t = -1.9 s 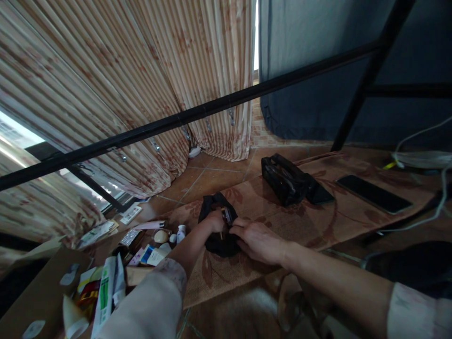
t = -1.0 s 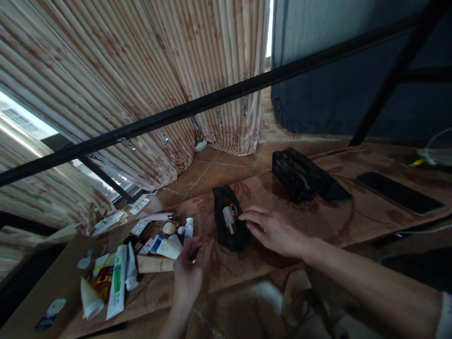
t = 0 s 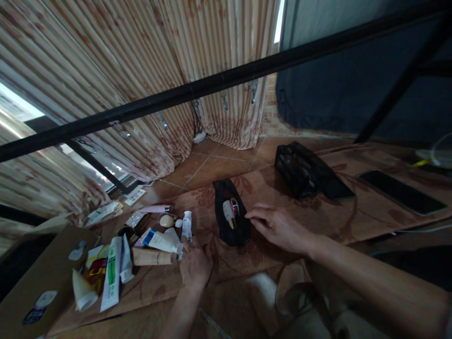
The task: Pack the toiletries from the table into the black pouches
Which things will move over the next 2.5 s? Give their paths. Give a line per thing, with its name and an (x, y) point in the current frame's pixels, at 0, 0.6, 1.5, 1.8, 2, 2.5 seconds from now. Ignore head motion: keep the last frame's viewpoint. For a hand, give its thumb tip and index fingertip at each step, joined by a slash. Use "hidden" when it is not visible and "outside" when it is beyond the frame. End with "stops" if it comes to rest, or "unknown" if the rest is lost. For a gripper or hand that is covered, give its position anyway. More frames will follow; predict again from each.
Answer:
small white tube with purple dots: (186, 227) (192, 224) (217, 241) (215, 240) stops
left hand: (205, 246)/(195, 239) (203, 235)/(198, 240) (211, 238)/(208, 234) (211, 237)/(208, 233) (208, 237)/(206, 233) (207, 235)/(206, 234)

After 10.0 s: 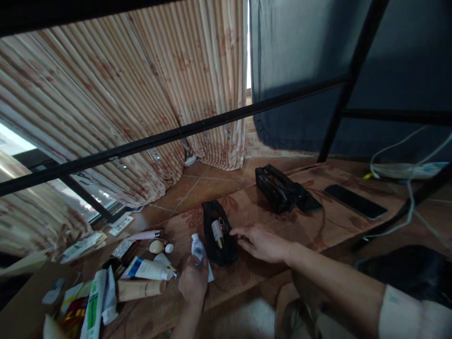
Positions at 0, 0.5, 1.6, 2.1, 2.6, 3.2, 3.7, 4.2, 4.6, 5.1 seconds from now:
small white tube with purple dots: (199, 251) (200, 252) (202, 249) (202, 253) (202, 256) (205, 260) (206, 261) stops
left hand: (204, 261)/(200, 267) (203, 262)/(201, 262) (204, 253)/(202, 257) (206, 261)/(206, 261) (206, 270)/(203, 257) (214, 278)/(208, 259) (215, 277)/(209, 260) (214, 273)/(210, 262) stops

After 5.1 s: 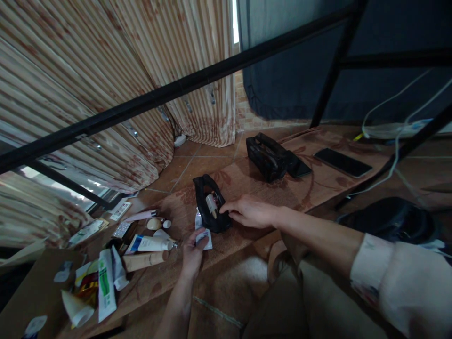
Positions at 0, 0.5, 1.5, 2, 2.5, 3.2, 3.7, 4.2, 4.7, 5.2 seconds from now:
small white tube with purple dots: (202, 232) (202, 230) (200, 230) (201, 230) (201, 230) (201, 230) (193, 227) (191, 223) (187, 226) (187, 225)
left hand: (209, 238)/(206, 230) (209, 237)/(206, 230) (206, 237)/(205, 231) (206, 236)/(204, 231) (205, 236)/(204, 231) (205, 238)/(203, 230) (201, 238)/(196, 228) (200, 229)/(196, 218) (183, 224)/(191, 217) (179, 225)/(191, 217)
right hand: (232, 215)/(220, 215) (232, 222)/(219, 220) (230, 220)/(222, 218) (228, 219)/(230, 220) (227, 218)/(231, 220) (226, 221)/(227, 219) (232, 207)/(227, 202) (244, 209)/(241, 210) (249, 213)/(244, 213) (246, 221)/(244, 221)

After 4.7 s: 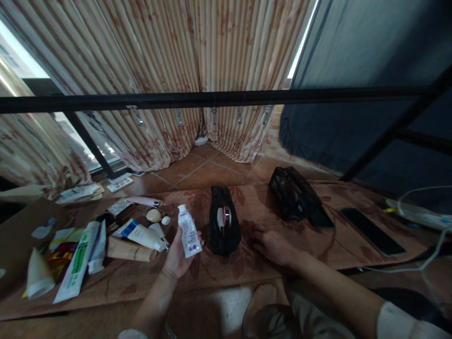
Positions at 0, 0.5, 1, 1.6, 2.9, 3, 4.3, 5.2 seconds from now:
small white tube with purple dots: (189, 231) (189, 231) (192, 227) (194, 232) (191, 233) (193, 234) (193, 241) (189, 236)
left hand: (185, 228)/(195, 223) (182, 227)/(196, 223) (190, 232)/(193, 231) (195, 240)/(197, 224) (186, 229)/(196, 225) (187, 230)/(197, 228) (191, 233)/(197, 232) (184, 228)/(195, 227)
right hand: (257, 244)/(251, 242) (252, 252)/(248, 251) (250, 255)/(245, 253) stops

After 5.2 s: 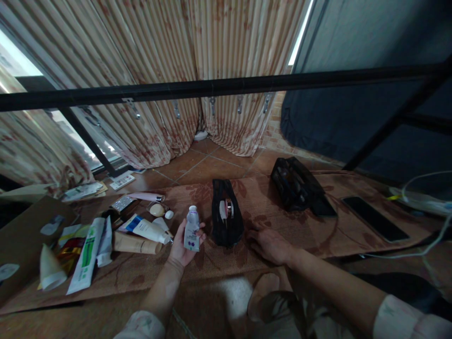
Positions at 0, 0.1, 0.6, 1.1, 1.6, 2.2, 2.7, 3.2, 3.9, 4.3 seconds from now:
left hand: (187, 221)/(198, 220) (186, 221)/(198, 219) (199, 232)/(199, 216) (193, 223)/(201, 218) (199, 226)/(201, 217) (198, 227)/(200, 216) (198, 226)/(200, 216) (198, 226)/(200, 217) (193, 223)/(198, 215) (197, 224)/(202, 218)

